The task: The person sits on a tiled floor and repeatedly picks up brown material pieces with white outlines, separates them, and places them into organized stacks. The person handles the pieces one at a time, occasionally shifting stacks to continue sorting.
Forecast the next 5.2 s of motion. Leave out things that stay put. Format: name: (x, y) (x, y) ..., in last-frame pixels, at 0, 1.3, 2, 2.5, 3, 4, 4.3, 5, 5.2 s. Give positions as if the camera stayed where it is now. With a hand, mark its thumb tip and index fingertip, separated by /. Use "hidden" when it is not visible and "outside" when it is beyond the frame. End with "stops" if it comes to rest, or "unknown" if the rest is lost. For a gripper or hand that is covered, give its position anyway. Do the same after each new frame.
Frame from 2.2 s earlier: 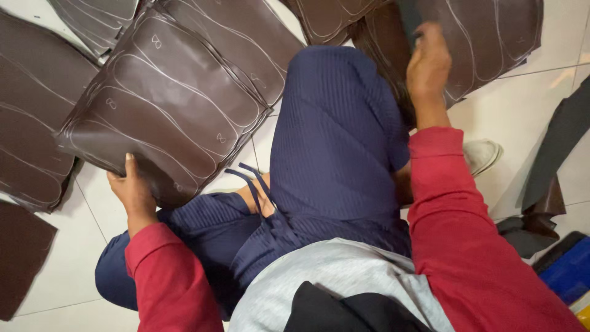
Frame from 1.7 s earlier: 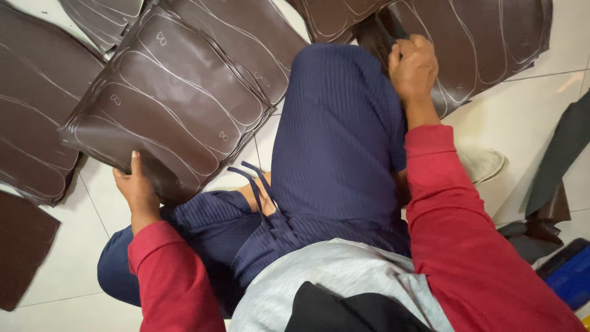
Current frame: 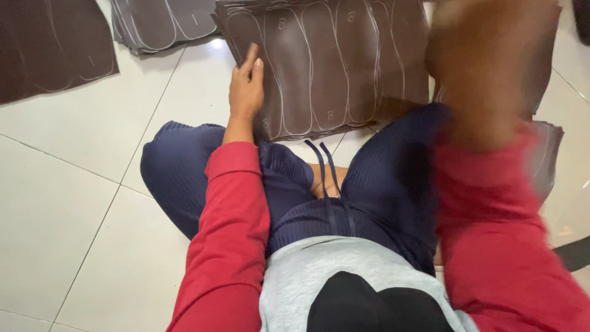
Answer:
stack of brown outlined sheets: (300, 69) (306, 77) (308, 71) (279, 62) (54, 175) (98, 229) (95, 226) (70, 278) (63, 295)
brown sheet marked X: (493, 51) (316, 74) (302, 68) hidden hidden hidden hidden hidden hidden
left hand: (258, 60)/(250, 46) (254, 63)/(249, 71) (265, 76)/(258, 81) (262, 34)/(269, 30) outside (120, 236)/(129, 231) (115, 235)/(125, 237) unknown
right hand: (414, 17)/(416, 12) (282, 50)/(291, 30) (349, 83)/(373, 58) (396, 34)/(387, 45) (378, 32)/(401, 23) (381, 36)/(397, 21) (381, 35)/(402, 18) (377, 35)/(394, 22) (377, 33)/(397, 21)

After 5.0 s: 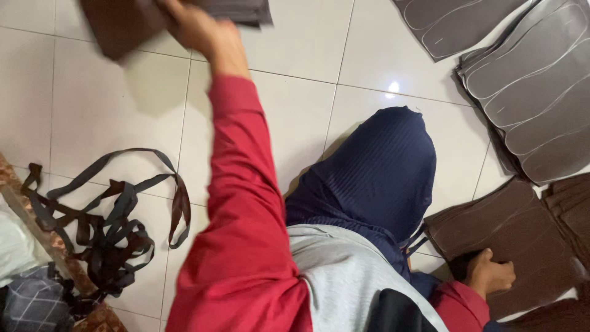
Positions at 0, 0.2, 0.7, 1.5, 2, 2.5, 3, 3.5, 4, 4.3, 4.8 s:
stack of brown outlined sheets: (242, 68) (229, 67) (239, 71) stops
brown sheet marked 1: (456, 20) (456, 20) (456, 20) outside outside outside outside outside outside (523, 201) (502, 216)
stack of gray-brown sheets marked 1: (535, 92) (535, 92) (535, 92) (535, 92) (531, 107) (511, 113) (474, 110) (422, 112) (440, 87) stops
right hand: (488, 247)/(505, 258) (488, 246)/(506, 261) (477, 247)/(507, 261) (472, 173)/(462, 166) (507, 147)/(487, 148) (479, 141)/(472, 151) (420, 140)/(424, 143) (379, 153)/(375, 151) (427, 197)/(412, 184) (465, 233)/(442, 206) (431, 221)/(435, 222)

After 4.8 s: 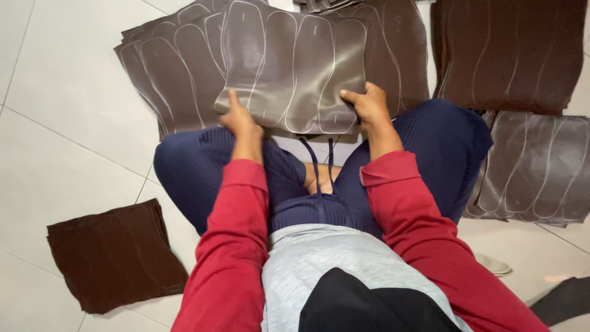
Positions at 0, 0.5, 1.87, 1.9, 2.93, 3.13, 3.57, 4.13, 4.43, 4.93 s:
brown sheet marked 1: (293, 69) (306, 72) (311, 90) (310, 89) (317, 87) (293, 89) hidden hidden hidden hidden
brown sheet marked O: hidden hidden outside outside outside outside (280, 39) (293, 61) (289, 68) (294, 67)
left hand: (230, 85)/(233, 97) (244, 97)/(239, 99) (260, 83)/(237, 61) (260, 82)/(238, 58) (272, 69)/(272, 70) (264, 59)/(275, 71) (280, 72)/(269, 74) (277, 84)/(271, 78) (278, 87)/(272, 75) (263, 62)/(269, 73)
right hand: (343, 93)/(347, 88) (353, 91)/(362, 83) outside outside outside (343, 72)/(348, 76) (273, 145)/(275, 144) (277, 150)/(280, 146) (323, 64)/(334, 31) (329, 51)/(330, 34)

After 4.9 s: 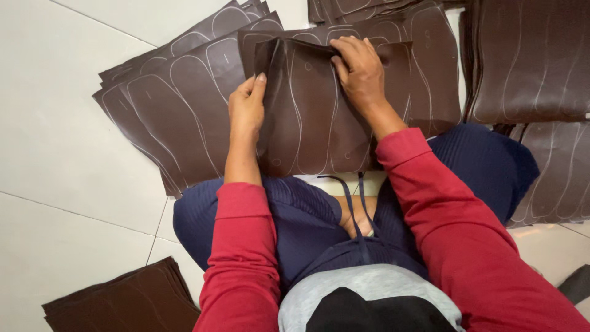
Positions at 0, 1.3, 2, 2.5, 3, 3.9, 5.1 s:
brown sheet marked O: (327, 106) (288, 106) (276, 89) (278, 85) (279, 87) (287, 93) hidden
brown sheet marked S: (533, 57) (533, 57) (514, 88) (515, 93) (511, 97) (510, 73) (314, 97)
left hand: (261, 75)/(266, 85) (250, 94)/(242, 85) (230, 96)/(176, 59) (223, 94)/(217, 68) (224, 91)/(223, 78) (238, 74)/(249, 84) (244, 78)/(238, 78)
right hand: (333, 58)/(334, 40) (318, 48)/(325, 31) (439, 112)/(468, 94) (456, 108)/(454, 106) (446, 109)/(447, 110) (409, 109)/(408, 105) (358, 96)/(380, 81)

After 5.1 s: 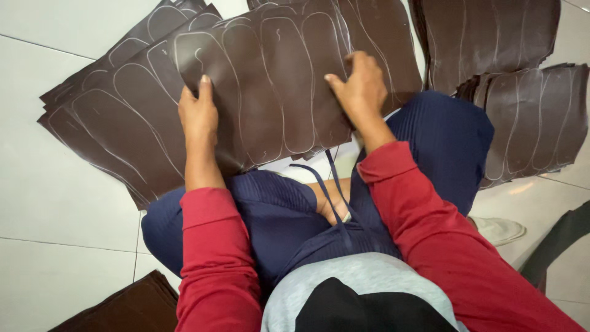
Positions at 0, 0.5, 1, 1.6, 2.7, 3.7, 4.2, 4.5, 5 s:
brown sheet marked S: (263, 88) (268, 82) (261, 82) (267, 82) (267, 80) (263, 80) (271, 76) (269, 101) hidden
brown sheet marked 9: (383, 46) (383, 46) (383, 46) (368, 46) (366, 42) (390, 52) (346, 63) (319, 69) (270, 81)
left hand: (205, 77)/(201, 78) (200, 80)/(201, 84) (201, 86)/(194, 83) (208, 91)/(191, 91) (210, 93)/(198, 84) (210, 92)/(196, 83) (219, 73)/(204, 76) (210, 67)/(209, 71) (192, 72)/(208, 74)
right hand: (325, 78)/(344, 60) (340, 63)/(355, 67) (336, 60)/(352, 64) (382, 46)/(407, 32) (377, 47)/(384, 43) (437, 27)/(441, 14) unknown

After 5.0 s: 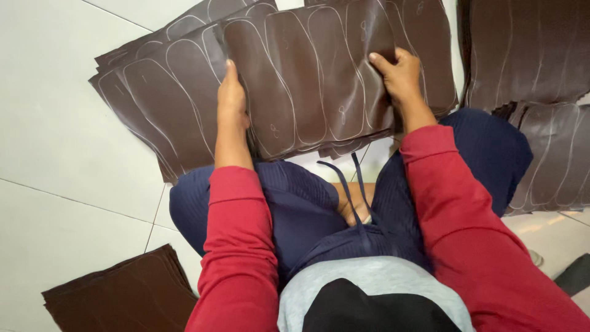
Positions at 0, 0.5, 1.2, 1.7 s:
brown sheet marked 9: (309, 78) (302, 82) (287, 84) (271, 73)
left hand: (229, 61)/(242, 67) (246, 77)/(233, 74) (233, 76)/(211, 75) (209, 74)/(201, 68)
right hand: (372, 57)/(375, 55) (369, 66)/(382, 58) (365, 68)/(381, 38) (487, 149)/(502, 144)

